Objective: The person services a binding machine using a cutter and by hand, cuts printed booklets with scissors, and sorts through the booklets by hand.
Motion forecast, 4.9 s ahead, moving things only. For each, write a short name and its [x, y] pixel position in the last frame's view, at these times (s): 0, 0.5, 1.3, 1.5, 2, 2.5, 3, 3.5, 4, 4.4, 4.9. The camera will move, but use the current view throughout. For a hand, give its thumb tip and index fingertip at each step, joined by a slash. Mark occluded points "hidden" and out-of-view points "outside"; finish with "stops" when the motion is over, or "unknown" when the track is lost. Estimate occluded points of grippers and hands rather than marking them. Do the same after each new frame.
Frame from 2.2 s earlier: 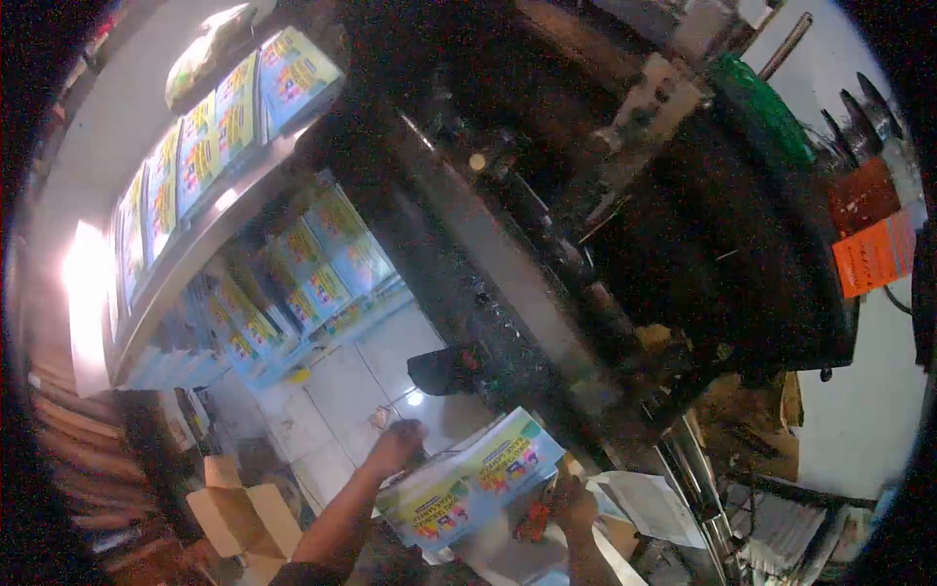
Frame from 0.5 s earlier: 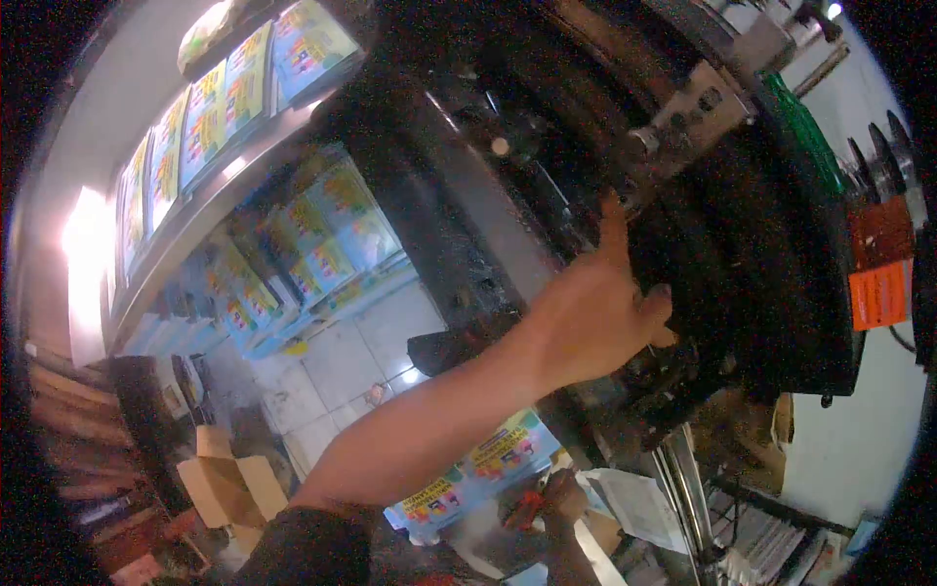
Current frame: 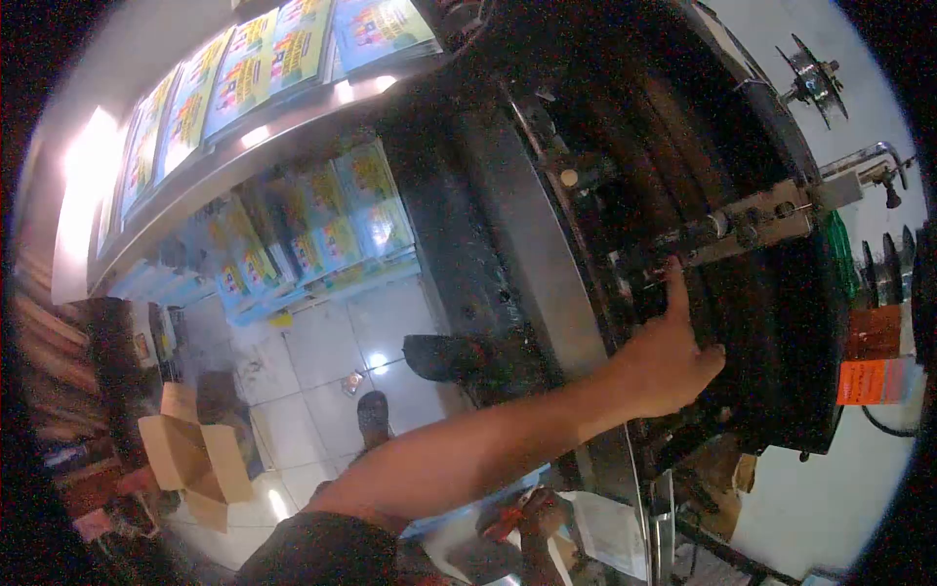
orange-handled pliers: [509, 516] [509, 518] [505, 516] [503, 519] [511, 530] [510, 528] [511, 547] [510, 541] [498, 524] [495, 520] [541, 513]
left hand: [711, 354]/[654, 268] [658, 380]/[674, 316] [417, 414]/[411, 401] [428, 382]/[425, 369] [355, 404]/[353, 394] [470, 291]/[470, 279] [534, 277]/[527, 243] [463, 271]/[459, 259] [469, 281]/[463, 258] [553, 280]/[563, 240] [600, 285]/[616, 243]
right hand: [535, 490]/[535, 498] [533, 490]/[542, 491] [528, 496]/[534, 493] [527, 494]/[528, 500] [534, 515]/[541, 505] [529, 514]/[543, 500] [535, 522]/[544, 517] [531, 520]/[541, 514] [521, 500]/[535, 495] [507, 515]/[545, 500] [494, 508]/[514, 496]

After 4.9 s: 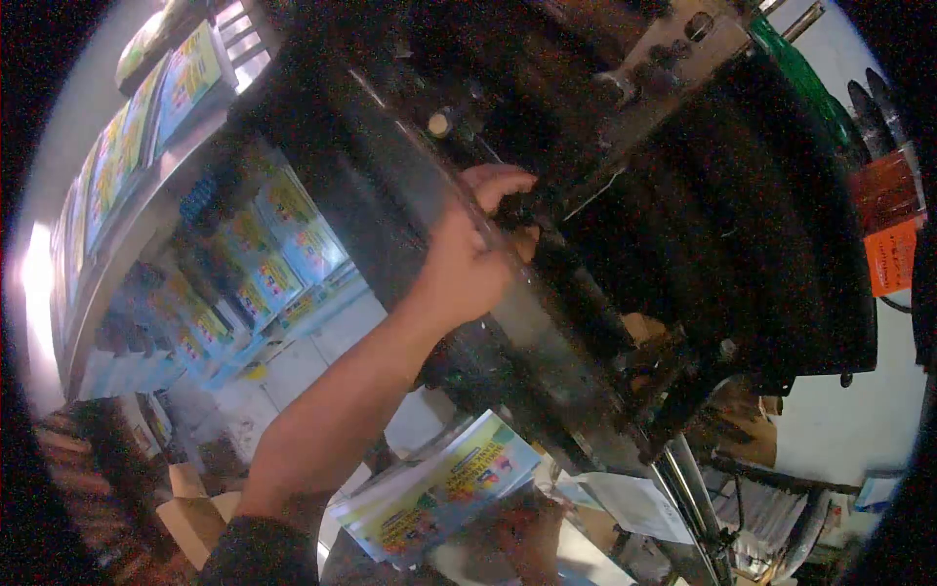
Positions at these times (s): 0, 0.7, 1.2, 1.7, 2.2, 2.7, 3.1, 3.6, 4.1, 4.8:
orange-handled pliers: [545, 514] [672, 450] [637, 278] [629, 271] [605, 295] [622, 270] [618, 252] [600, 278] [599, 297] [593, 231]
left hand: [528, 236]/[528, 179] [536, 239]/[537, 193] [544, 233]/[540, 191] [541, 227]/[538, 184] [503, 257]/[502, 206] [546, 234]/[532, 182] [541, 230]/[530, 188] [526, 238]/[511, 208] [511, 231]/[518, 224] [497, 268]/[517, 249]
right hand: [501, 515]/[520, 496] [653, 475]/[698, 430] [655, 334]/[670, 299] [646, 320]/[654, 289] [613, 327]/[639, 303] [639, 308]/[646, 290] [637, 288]/[647, 263] [616, 300]/[633, 287] [611, 314]/[622, 305] [597, 242]/[618, 221]

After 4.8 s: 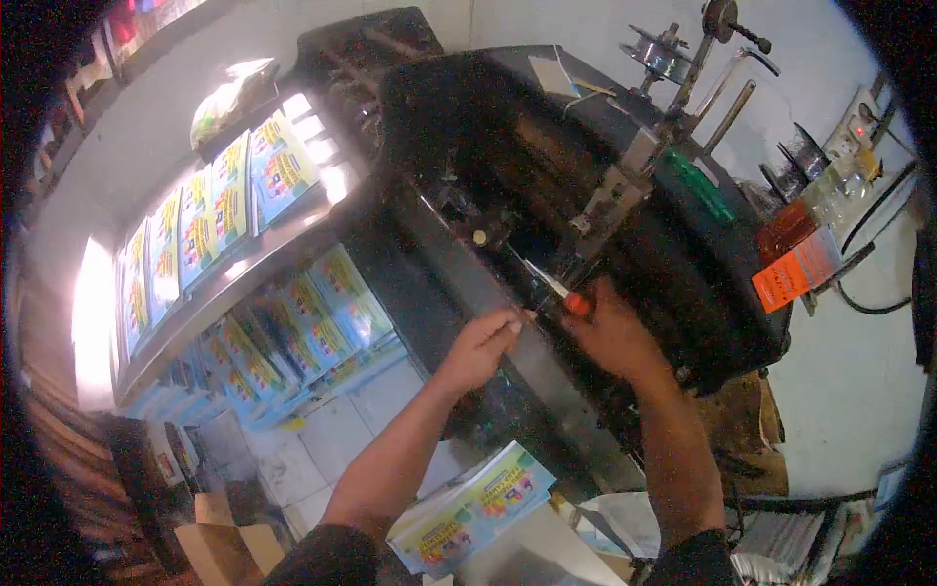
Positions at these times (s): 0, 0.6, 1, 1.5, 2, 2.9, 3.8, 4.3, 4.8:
orange-handled pliers: [574, 302] [577, 301] [601, 335] [591, 323] [580, 325] [597, 318] [581, 329] [581, 322] [586, 320]
left hand: [516, 328]/[529, 316] [514, 320]/[525, 315] [437, 411]/[426, 383] [420, 470]/[409, 450] [413, 472]/[403, 454] [413, 485]/[406, 467] [401, 488]/[406, 479] [403, 491]/[396, 482] [398, 490]/[391, 482]
right hand: [576, 308]/[591, 294] [582, 321]/[603, 286] [598, 359]/[618, 343] [585, 344]/[605, 329] [583, 346]/[601, 333] [604, 344]/[619, 334] [580, 359]/[598, 329] [580, 352]/[594, 325] [588, 347]/[606, 329]

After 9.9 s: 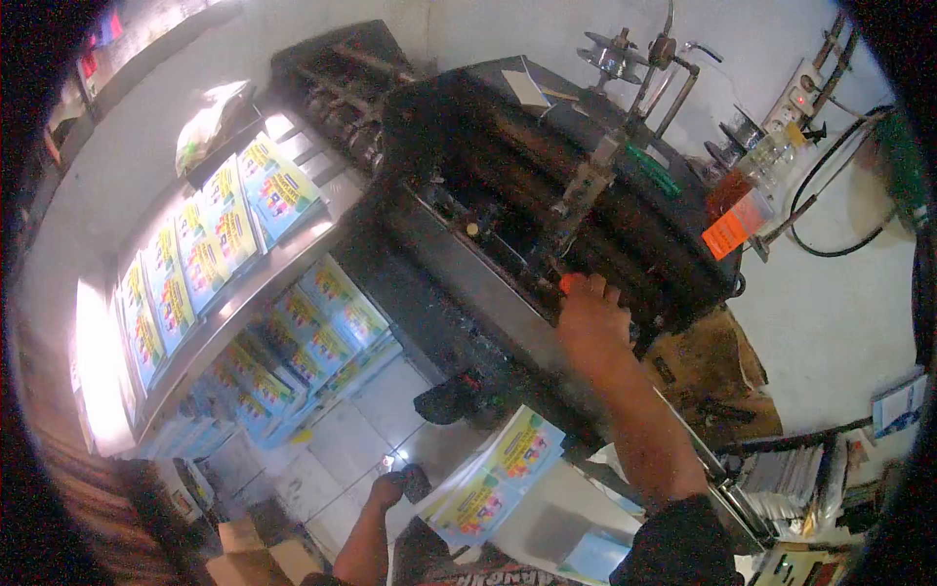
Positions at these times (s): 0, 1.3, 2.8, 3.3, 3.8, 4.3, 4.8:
orange-handled pliers: [568, 283] [564, 289] [582, 471] [569, 482] [568, 494] [521, 388] [486, 322]
left hand: [405, 481]/[405, 479] [406, 483]/[404, 482] [343, 550]/[380, 563] [368, 514]/[399, 492] [467, 435]/[459, 427] [442, 458]/[437, 454] [397, 510]/[394, 500]
right hand: [571, 308]/[581, 289] [566, 312]/[581, 291] [569, 480]/[575, 473] [556, 491]/[564, 491] [552, 503]/[562, 496] [525, 388]/[513, 378] [509, 321]/[495, 306]

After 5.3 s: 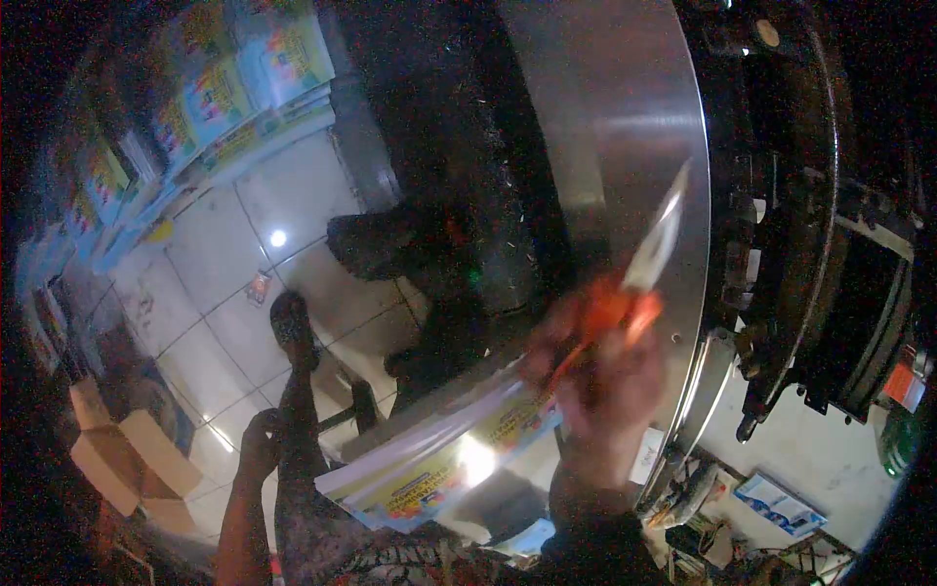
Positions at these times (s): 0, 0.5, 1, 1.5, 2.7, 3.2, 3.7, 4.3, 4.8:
orange-handled pliers: [618, 308] [594, 419] [602, 453] hidden [509, 469] stops
light blue booklet: [527, 539] hidden hidden hidden hidden [522, 550] [519, 537] [530, 526] [557, 520]
left hand: [283, 432]/[276, 414] [323, 451]/[312, 432] [320, 435]/[309, 418] [316, 424]/[305, 408] [311, 401]/[298, 386] [358, 431]/[344, 415] [460, 559]/[462, 546] [537, 545]/[543, 536] [513, 562]/[532, 557]
right hand: [624, 332]/[591, 294] [569, 437]/[574, 404] [573, 464]/[568, 440] [523, 463]/[525, 461] [566, 507]/[585, 486] [518, 581]/[562, 564] [499, 564]/[543, 558] [515, 568]/[534, 558] [603, 531]/[610, 517]

